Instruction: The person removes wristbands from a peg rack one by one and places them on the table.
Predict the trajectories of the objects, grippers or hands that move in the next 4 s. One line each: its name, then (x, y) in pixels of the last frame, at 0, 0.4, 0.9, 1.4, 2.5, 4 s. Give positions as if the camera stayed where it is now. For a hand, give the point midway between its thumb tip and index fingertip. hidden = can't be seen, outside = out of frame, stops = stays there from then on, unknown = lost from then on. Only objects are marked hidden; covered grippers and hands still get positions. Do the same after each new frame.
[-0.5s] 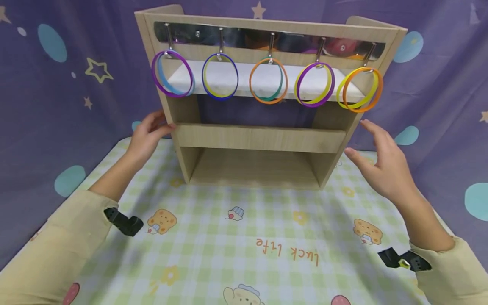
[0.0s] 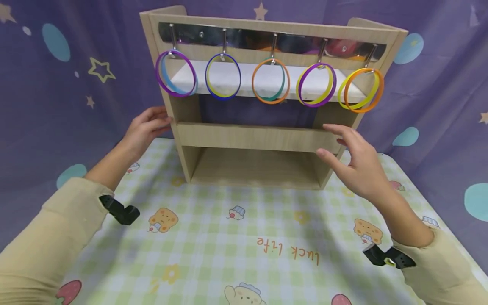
right hand: (315, 140) (282, 136) (253, 126) (233, 118) (192, 108) (179, 94)

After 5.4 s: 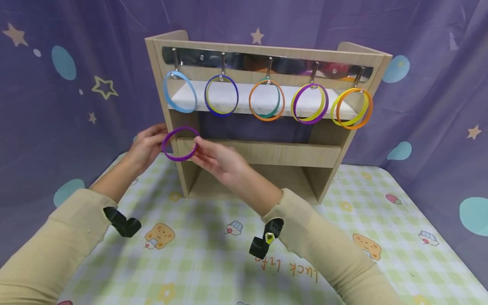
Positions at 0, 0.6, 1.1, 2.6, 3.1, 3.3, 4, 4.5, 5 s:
purple wristband: (181, 144) (184, 178) (187, 211) (191, 226) stops
right hand: (189, 141) (190, 174) (193, 206) (199, 219) (202, 215) (203, 208) (197, 164) (184, 134) (187, 111)

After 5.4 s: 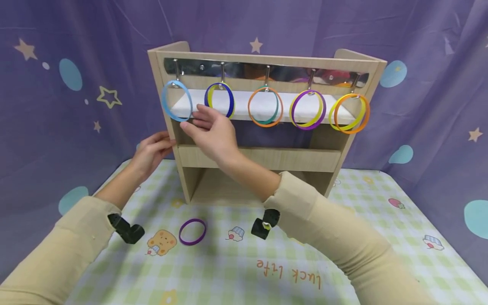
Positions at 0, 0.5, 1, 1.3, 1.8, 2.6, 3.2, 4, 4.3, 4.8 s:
light blue wristband: (177, 101) (172, 101) (176, 102) (165, 102) (168, 125) (192, 178) (216, 207) (226, 232) stops
right hand: (183, 114) (174, 114) (175, 109) (177, 100) (179, 118) (202, 170) (222, 201) (230, 225) stops

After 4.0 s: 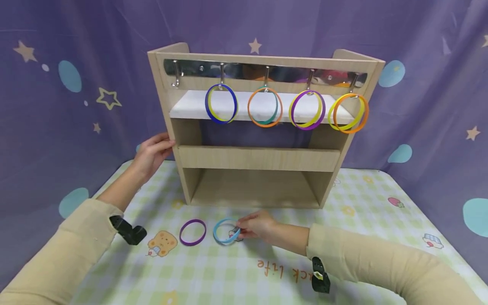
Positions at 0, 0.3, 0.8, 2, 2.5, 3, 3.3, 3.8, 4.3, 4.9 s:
right hand: (230, 225) (231, 225) (234, 226) (224, 191) (216, 162) (215, 132) (215, 128) (217, 124) (220, 120) (220, 115)

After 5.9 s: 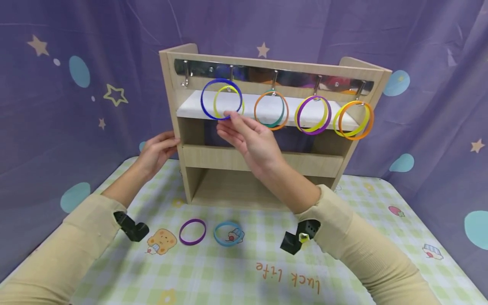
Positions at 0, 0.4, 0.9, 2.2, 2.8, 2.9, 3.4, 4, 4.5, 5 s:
dark blue wristband: (221, 99) (215, 117) (229, 159) (258, 235) stops
right hand: (222, 115) (219, 126) (234, 160) (261, 227) (267, 231) (268, 230) (261, 214) (252, 184) (237, 164) (230, 143)

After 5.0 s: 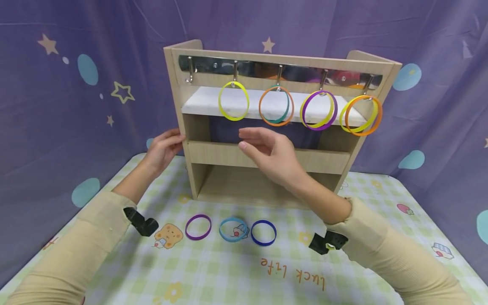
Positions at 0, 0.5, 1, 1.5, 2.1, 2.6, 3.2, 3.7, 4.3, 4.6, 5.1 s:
yellow wristband: (234, 101) (234, 101) (233, 101) (229, 102) (226, 101) (220, 111) (240, 146) (254, 163) (271, 183) (282, 190) (293, 205)
right hand: (234, 140) (240, 119) (237, 112) (233, 109) (231, 107) (229, 114) (247, 147) (260, 164) (278, 182) (289, 188) (298, 200)

